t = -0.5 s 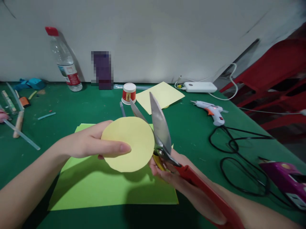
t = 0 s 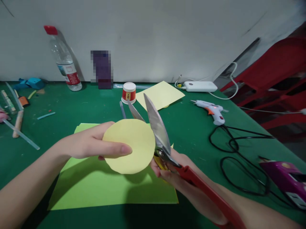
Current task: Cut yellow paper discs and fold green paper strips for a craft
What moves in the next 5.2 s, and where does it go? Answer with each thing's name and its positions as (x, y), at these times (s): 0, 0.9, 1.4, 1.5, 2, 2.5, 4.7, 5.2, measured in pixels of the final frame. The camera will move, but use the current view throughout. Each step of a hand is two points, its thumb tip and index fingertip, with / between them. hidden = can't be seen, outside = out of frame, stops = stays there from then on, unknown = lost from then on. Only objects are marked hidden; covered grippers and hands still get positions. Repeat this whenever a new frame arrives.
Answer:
scissors with red and yellow handles: (163, 156) (185, 126) (167, 127) (162, 128) (172, 121) (193, 119) (164, 147) hidden
stack of yellow paper discs: (129, 146) (139, 131) (144, 154) (144, 159) (149, 165) (133, 132) (125, 132) (126, 135)
left hand: (130, 153)/(135, 161) (146, 137)/(141, 145) (145, 135)/(142, 151) (146, 147)/(138, 157) (156, 167)/(140, 178) (140, 135)/(131, 159) (131, 135)/(120, 165) (135, 138)/(136, 163)
right hand: (153, 167)/(150, 165) (156, 142)/(153, 134) (157, 156)/(151, 142) (159, 157)/(153, 145) (161, 147)/(164, 141) (166, 143)/(158, 133) (156, 167)/(142, 149) unknown

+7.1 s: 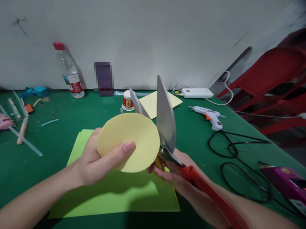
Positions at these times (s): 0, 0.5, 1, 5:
scissors with red and yellow handles: (165, 153) (167, 151) (166, 154) (173, 120)
stack of yellow paper discs: (128, 142) (128, 143) (129, 146) (148, 125)
right hand: (155, 170)/(142, 157) (160, 174)/(142, 155) (155, 164)/(141, 155) (157, 128)/(165, 131)

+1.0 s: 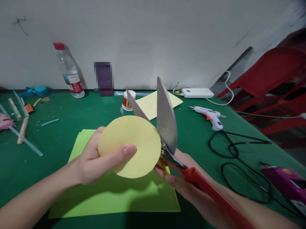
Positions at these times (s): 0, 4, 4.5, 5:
scissors with red and yellow handles: (166, 155) (173, 120) (177, 119) (179, 119)
stack of yellow paper discs: (130, 146) (148, 125) (151, 124) (150, 134)
right hand: (156, 165)/(141, 155) (157, 128)/(165, 131) (160, 127)/(168, 130) (163, 136)/(168, 138)

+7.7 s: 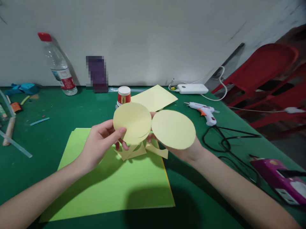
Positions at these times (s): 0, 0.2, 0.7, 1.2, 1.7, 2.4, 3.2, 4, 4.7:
scissors with red and yellow handles: (169, 124) (169, 124) (169, 124) (169, 124) (169, 124) (169, 124) (169, 124) (184, 121) (172, 146)
stack of yellow paper discs: (141, 125) (139, 117) (145, 118) (151, 128) (151, 154) (143, 146) (140, 139) (116, 106) (110, 105)
left hand: (128, 130)/(128, 130) (128, 129)/(128, 126) (131, 134)/(131, 123) (136, 142)/(138, 129) (129, 141)/(134, 139) (134, 141)/(135, 139) (138, 144)/(139, 140) (104, 112)/(111, 114) (110, 120)/(108, 111)
right hand: (171, 122)/(153, 117) (150, 138)/(146, 125) (162, 118)/(157, 123) (149, 135)/(147, 115) (148, 147)/(142, 131) (154, 144)/(140, 142) (186, 133)/(175, 122) (180, 150)/(159, 131) (184, 166)/(172, 178)

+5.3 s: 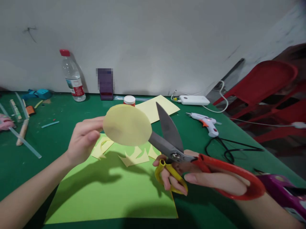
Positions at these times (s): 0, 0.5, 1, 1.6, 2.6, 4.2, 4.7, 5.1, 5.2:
scissors with red and yellow handles: (179, 159) (178, 165) (179, 168) (173, 168) (171, 166) (171, 144) stops
stack of yellow paper discs: (127, 125) (134, 141) (129, 140) (132, 147) (132, 146) (135, 134) (136, 135) (133, 133) (136, 135)
left hand: (106, 129)/(116, 129) (120, 143)/(127, 144) (114, 140)/(124, 143) (118, 150)/(130, 151) (116, 149)/(126, 153) (129, 134)/(124, 143) (129, 134)/(124, 143) (127, 133)/(125, 141) (129, 135)/(124, 145)
right hand: (185, 182)/(158, 173) (180, 183)/(188, 194) (179, 186)/(188, 197) (174, 183)/(180, 197) (170, 181)/(169, 194) unknown

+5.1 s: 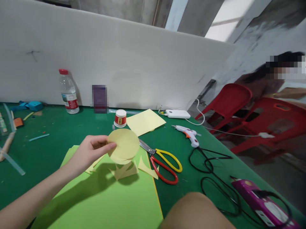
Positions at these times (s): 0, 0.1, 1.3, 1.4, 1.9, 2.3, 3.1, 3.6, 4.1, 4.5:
stack of yellow paper discs: (123, 146) (125, 147) (135, 145) (135, 145) (135, 146) (132, 146) (136, 138) (131, 147) (129, 150) (130, 152)
left hand: (118, 146)/(116, 153) (119, 147)/(114, 157) (121, 142)/(124, 132) (124, 146)/(124, 132) (122, 151)/(129, 148) (120, 146)/(122, 143) (117, 139)/(118, 143) (121, 146)/(121, 134) (119, 147)/(122, 144) (117, 148)/(121, 149)

